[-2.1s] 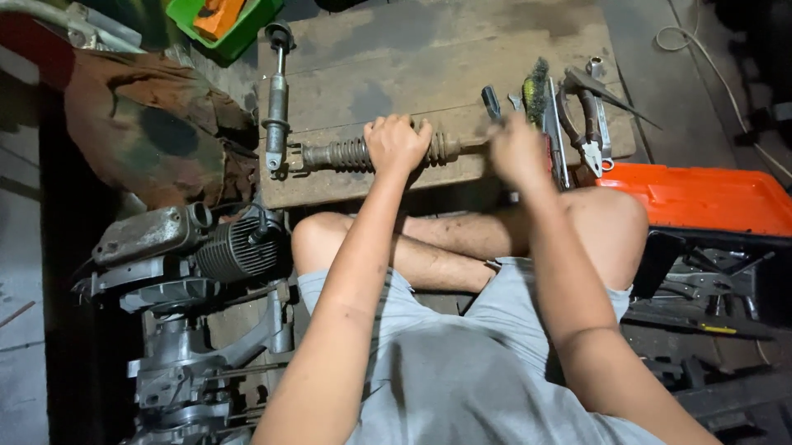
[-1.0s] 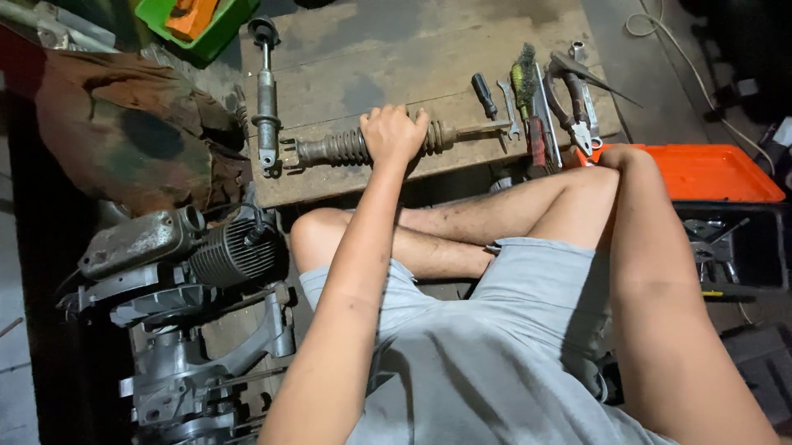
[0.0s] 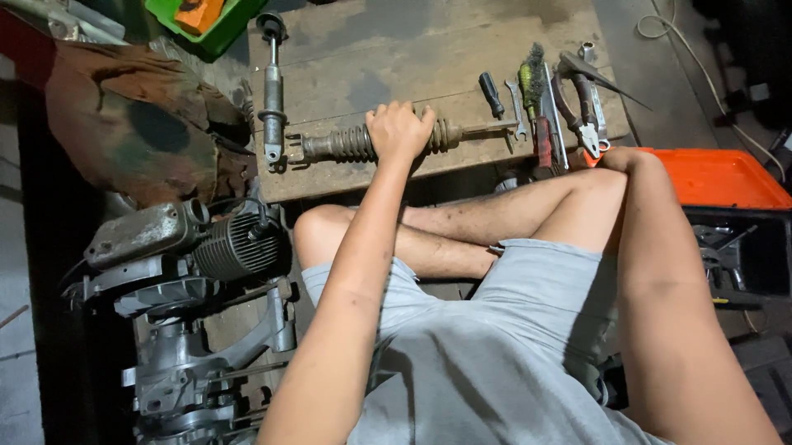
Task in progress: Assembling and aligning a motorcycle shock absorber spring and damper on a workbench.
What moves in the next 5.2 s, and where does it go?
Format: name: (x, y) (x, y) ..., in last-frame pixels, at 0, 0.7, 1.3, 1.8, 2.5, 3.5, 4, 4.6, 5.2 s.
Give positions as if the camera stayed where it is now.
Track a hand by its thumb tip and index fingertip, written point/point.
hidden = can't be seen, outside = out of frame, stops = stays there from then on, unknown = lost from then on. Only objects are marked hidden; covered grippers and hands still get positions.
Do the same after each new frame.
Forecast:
small wire brush: hidden hidden hidden (637, 104) (461, 140) (447, 140) (437, 140) (454, 137) (435, 137)
left hand: (428, 109)/(411, 117) (428, 109)/(412, 117) (428, 109)/(412, 117) (425, 111)/(405, 118) (415, 118)/(401, 121) (416, 117)/(401, 122) (410, 115)/(401, 120) (406, 114)/(400, 118) (433, 133)/(433, 127)
right hand: (605, 169)/(605, 166) (612, 163)/(613, 164) (617, 161)/(618, 165) (634, 99)/(635, 98) (462, 142)/(468, 143) (445, 147)/(452, 149) (435, 153)/(445, 154) (453, 144)/(461, 147) (436, 150)/(443, 151)

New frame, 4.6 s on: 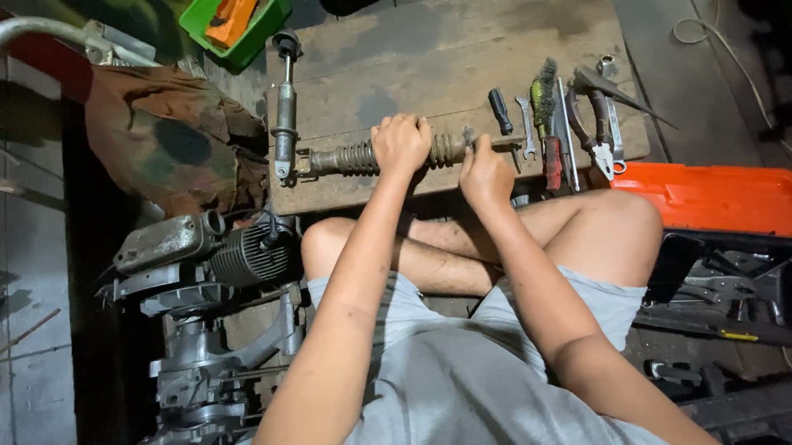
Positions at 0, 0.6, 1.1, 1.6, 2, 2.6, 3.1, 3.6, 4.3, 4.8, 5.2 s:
shock absorber with coil spring: (405, 152) (411, 157) (406, 147) (406, 147) (406, 147) (404, 142) (405, 139) stops
small wire brush: (469, 143) (450, 143) (444, 133) (442, 132) (445, 132) (448, 139) (446, 136) (449, 131) stops
left hand: (421, 120)/(416, 124) (447, 140)/(447, 133) (568, 309)/(559, 299) (489, 183)/(458, 149) (394, 136)/(383, 121) (393, 121)/(384, 129) (392, 117)/(385, 126) stops
right hand: (469, 150)/(477, 153) (451, 156)/(459, 157) (448, 146)/(453, 148) (445, 147)/(452, 145) (447, 144)/(452, 146) (449, 148)/(457, 151) (450, 149)/(455, 148) (452, 148)/(458, 137) stops

